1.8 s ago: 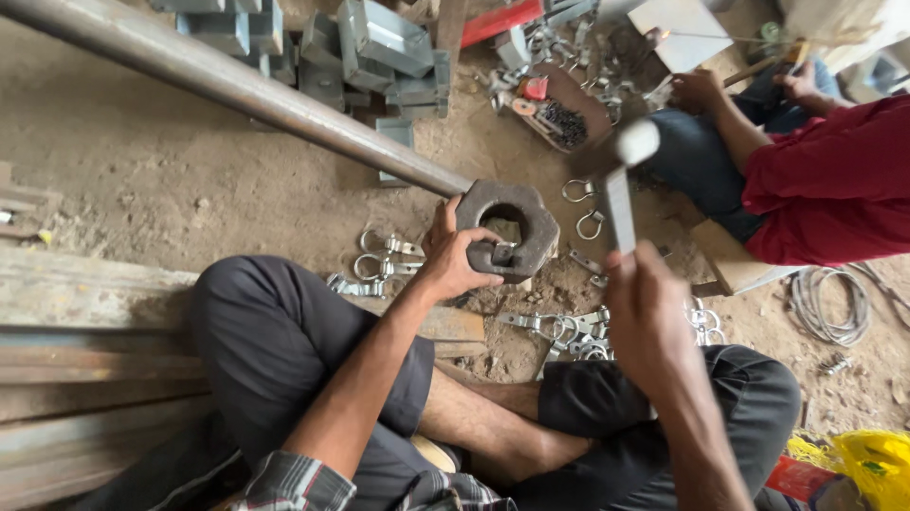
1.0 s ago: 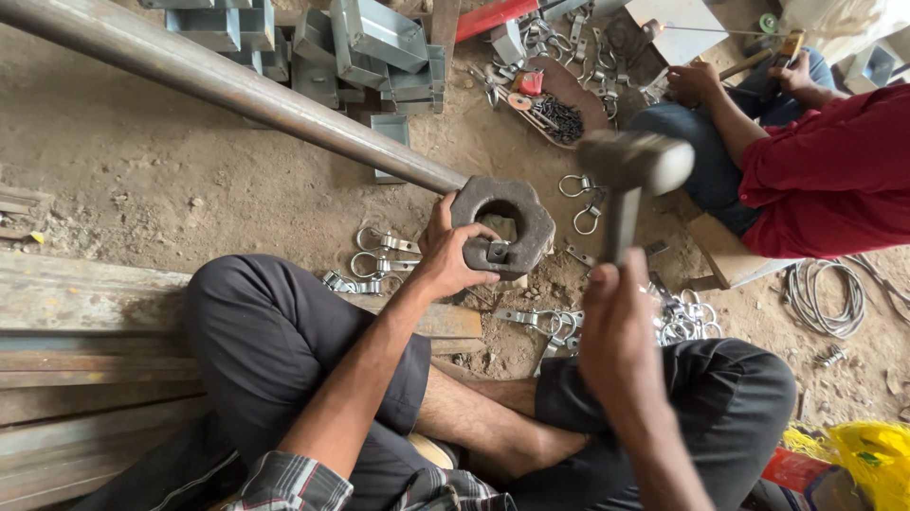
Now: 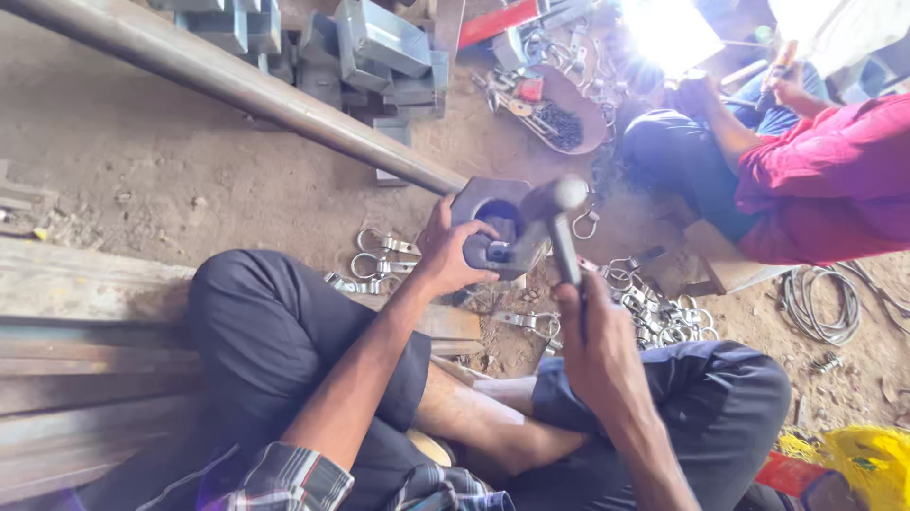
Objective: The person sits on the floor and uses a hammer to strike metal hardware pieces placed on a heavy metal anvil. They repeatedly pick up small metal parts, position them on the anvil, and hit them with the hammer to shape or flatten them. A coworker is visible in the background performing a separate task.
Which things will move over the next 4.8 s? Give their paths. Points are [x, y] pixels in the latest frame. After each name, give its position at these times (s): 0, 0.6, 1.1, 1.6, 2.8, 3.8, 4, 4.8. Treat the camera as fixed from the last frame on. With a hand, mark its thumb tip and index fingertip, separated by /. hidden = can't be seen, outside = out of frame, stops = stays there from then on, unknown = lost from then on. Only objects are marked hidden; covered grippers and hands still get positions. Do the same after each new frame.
metal-handled hammer: [564, 251] [583, 249] [553, 267] [573, 318] [575, 333] [563, 285] [543, 211] [511, 200]
small metal plate with hole: [499, 250] [498, 251] [497, 251] [495, 250] [449, 204] [461, 215] stops
left hand: [493, 283]/[491, 239] [493, 285]/[489, 233] [497, 286]/[496, 218] [506, 254]/[494, 244] [445, 203]/[448, 196] [412, 188]/[419, 188] [383, 192]/[399, 189] [400, 199]/[415, 196]
right hand: [567, 301]/[568, 297] [578, 291]/[573, 304] [555, 302]/[555, 311] [575, 344]/[563, 363] [577, 350]/[561, 369] [564, 315]/[562, 326] [546, 260]/[553, 254] [516, 239]/[524, 243]

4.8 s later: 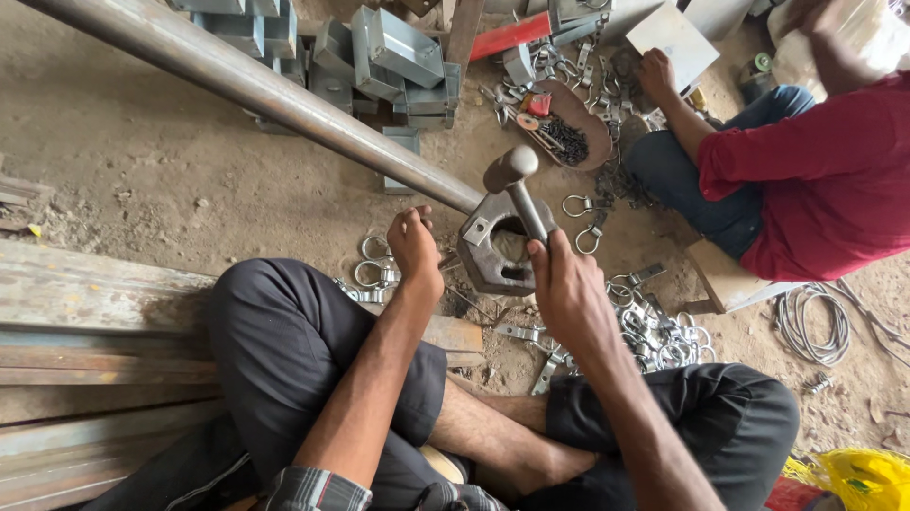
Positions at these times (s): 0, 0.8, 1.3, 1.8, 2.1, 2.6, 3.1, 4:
metal-handled hammer: [530, 219] [565, 310] [562, 303] [559, 221] [514, 247] [525, 221] [516, 241] [549, 254]
left hand: [413, 213]/[429, 210] [467, 226]/[460, 224] [479, 232]/[460, 218] [422, 207]/[431, 209] [416, 212]/[428, 209] [420, 221]/[432, 216] [456, 223]/[448, 222] [439, 208]/[437, 206]
right hand: [536, 257]/[540, 261] [573, 334]/[564, 367] [574, 329]/[563, 361] [563, 266]/[562, 274] [519, 263]/[528, 281] [531, 248]/[539, 257] [522, 258]/[522, 282] [563, 284]/[555, 305]

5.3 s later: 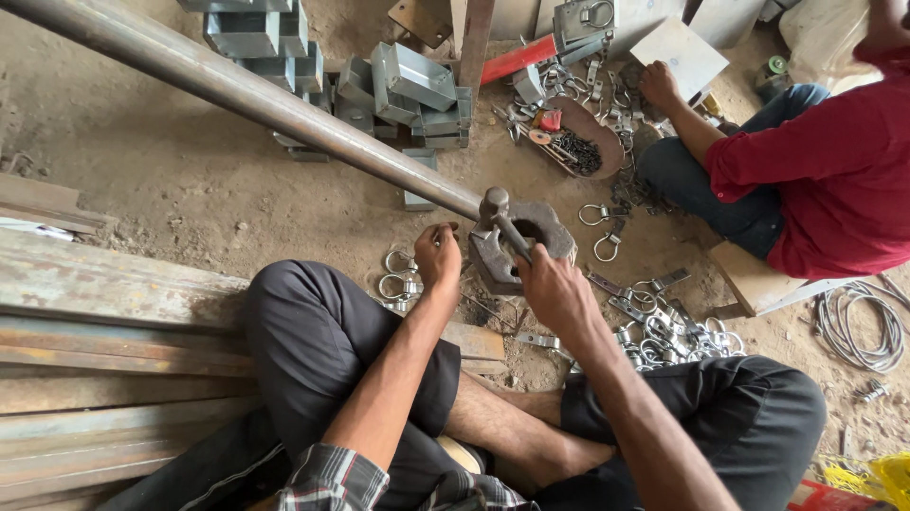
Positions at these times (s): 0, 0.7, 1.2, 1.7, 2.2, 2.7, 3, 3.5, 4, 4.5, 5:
metal-handled hammer: [518, 244] [538, 262] [556, 277] [556, 277] [556, 277] [539, 266] [542, 269] [542, 255] [508, 260] [548, 255] [538, 233]
small metal plate with hole: hidden hidden hidden hidden [474, 224] [482, 233] stops
left hand: [444, 225]/[453, 228] [496, 226]/[493, 224] [493, 221]/[502, 202] [463, 228]/[457, 205] [476, 224]/[465, 199] [493, 238]/[489, 220] [481, 225]/[474, 216] [455, 219]/[454, 223] [430, 225]/[438, 224] [488, 246]/[471, 241] [423, 230]/[435, 230]
right hand: [521, 260]/[531, 273] [552, 256]/[566, 235] [654, 220]/[644, 216] [655, 255]/[638, 263] [671, 207]/[648, 215] [552, 282]/[554, 258] [545, 296]/[552, 257] [549, 295]/[550, 252] [521, 305]/[516, 260] [551, 294]/[554, 251] [534, 284]/[536, 241]

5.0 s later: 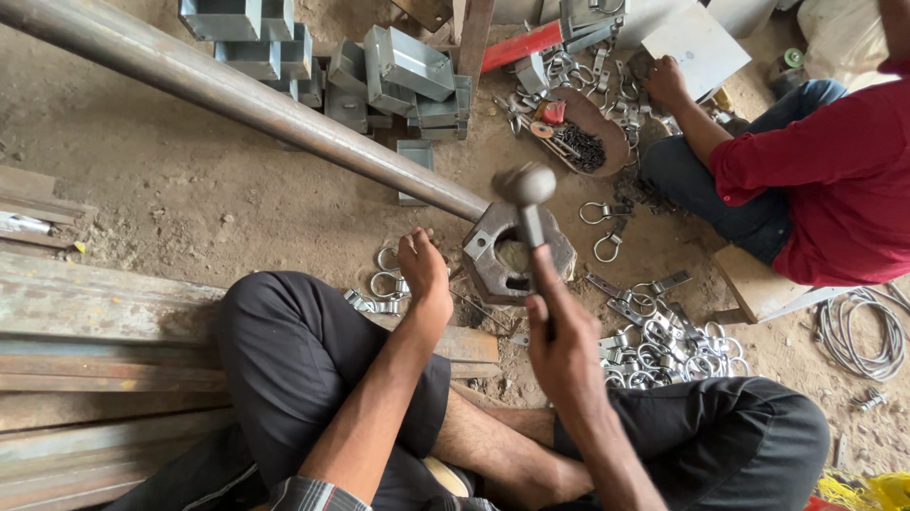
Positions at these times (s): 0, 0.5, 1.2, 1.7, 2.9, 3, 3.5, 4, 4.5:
metal-handled hammer: [537, 244] [522, 282] [551, 317] [560, 242] [547, 291] [558, 286] stops
small metal plate with hole: [479, 244] [472, 239] [494, 262] [487, 249] [469, 231] [489, 223] hidden hidden hidden
left hand: [418, 230]/[431, 230] [466, 243]/[460, 237] [492, 251]/[485, 245] [417, 222]/[428, 221] [465, 229]/[453, 222] [478, 226]/[469, 219] [522, 248]/[528, 246] [458, 223]/[460, 215] [439, 222]/[436, 214]
right hand: [531, 300]/[535, 254] [526, 322]/[532, 276] [553, 354]/[562, 310] [551, 313]/[561, 268] [564, 291]/[562, 267] [570, 286]/[568, 256] [598, 246]/[591, 245] [594, 310]/[589, 322] [624, 225]/[613, 227]

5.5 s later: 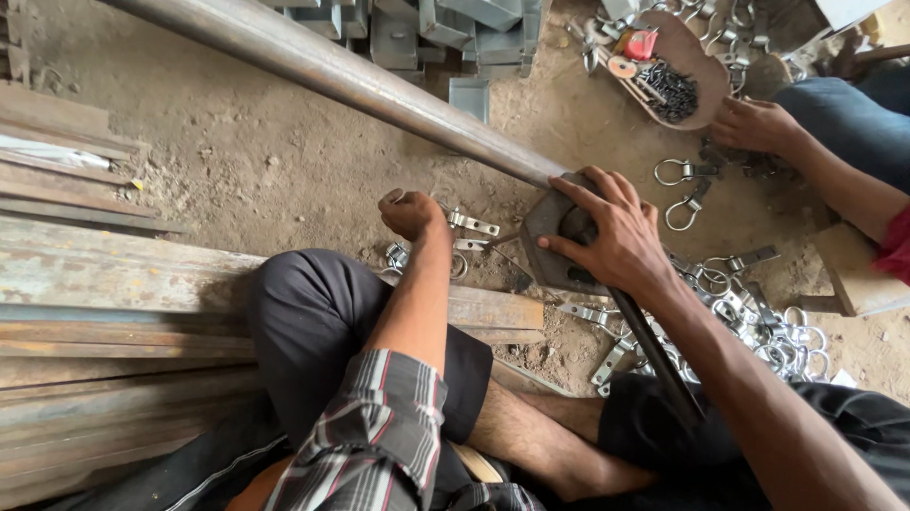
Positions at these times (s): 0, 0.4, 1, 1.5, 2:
left hand: [413, 201]/[403, 195] [433, 206]/[425, 205] [452, 248]/[427, 248] [453, 261]/[427, 249] [458, 256]/[447, 237]
right hand: [541, 253]/[558, 183] [584, 250]/[597, 179] [628, 256]/[635, 182] stops

